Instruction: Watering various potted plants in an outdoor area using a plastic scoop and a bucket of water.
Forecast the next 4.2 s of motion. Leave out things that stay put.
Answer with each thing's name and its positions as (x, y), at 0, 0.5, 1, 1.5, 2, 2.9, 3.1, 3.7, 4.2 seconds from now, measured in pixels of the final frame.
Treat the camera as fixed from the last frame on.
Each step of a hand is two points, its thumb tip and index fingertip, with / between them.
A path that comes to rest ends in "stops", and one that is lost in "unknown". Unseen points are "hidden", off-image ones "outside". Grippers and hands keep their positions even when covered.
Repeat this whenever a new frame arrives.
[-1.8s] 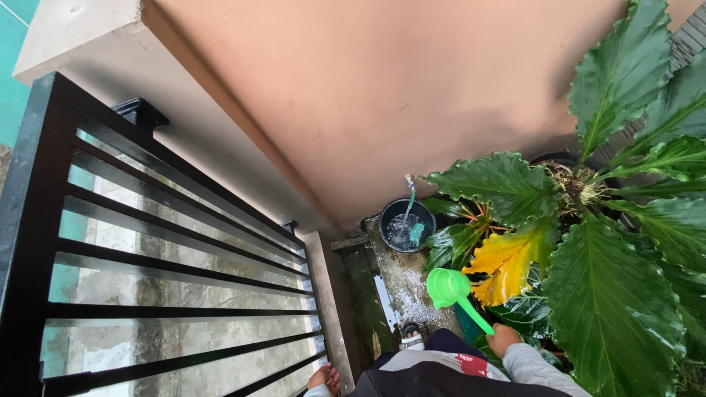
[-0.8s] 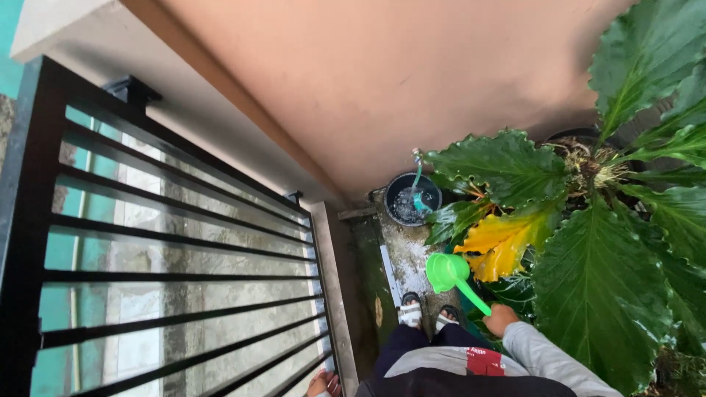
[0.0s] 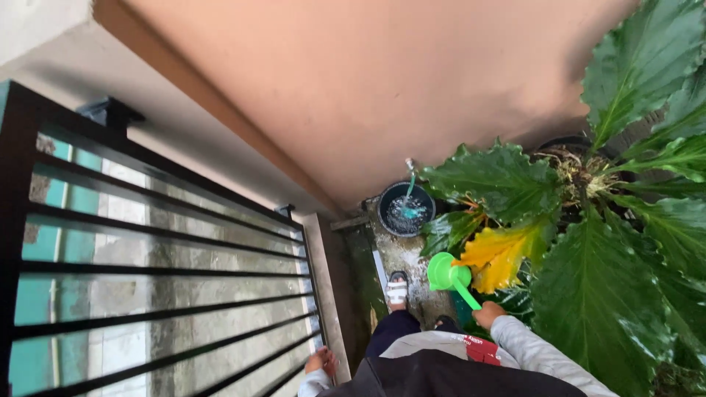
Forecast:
green plastic water scoop: (451, 277) (447, 258) (447, 260) (448, 263) stops
left hand: (323, 347)/(326, 340) (314, 328)/(315, 325) (312, 319)/(316, 316) (316, 319)/(318, 318) (312, 325)/(316, 322) (313, 317)/(316, 318) (313, 309)/(316, 309) (310, 294)/(315, 292) (310, 289)/(315, 290)
right hand: (472, 312)/(478, 316) (468, 294)/(472, 302) (467, 295)/(473, 299) (467, 299)/(474, 302) (465, 303)/(474, 308) (461, 308)/(469, 312) stops

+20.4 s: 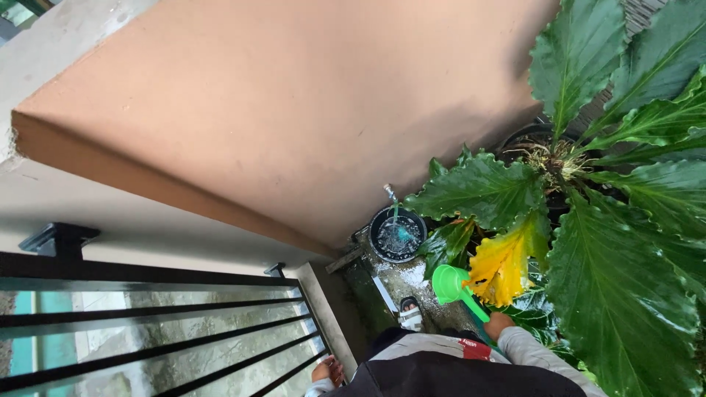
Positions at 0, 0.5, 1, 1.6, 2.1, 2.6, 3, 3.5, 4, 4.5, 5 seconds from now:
green plastic water scoop: (456, 289) (464, 302) (471, 312) (478, 314) (477, 310) (471, 313) (474, 319) (475, 318) (475, 320) (473, 313) (468, 311)
left hand: (329, 354)/(335, 353) (348, 386)/(351, 383) outside outside outside outside outside outside outside outside outside
right hand: (484, 324)/(490, 327) (496, 335)/(503, 336) (511, 345)/(518, 346) (520, 352)/(526, 353) (519, 353)/(524, 355) (511, 357)/(519, 361) (501, 354)/(508, 361) (495, 351)/(501, 352) (492, 348)/(486, 353) (488, 345)/(500, 346) (486, 342)/(486, 345)

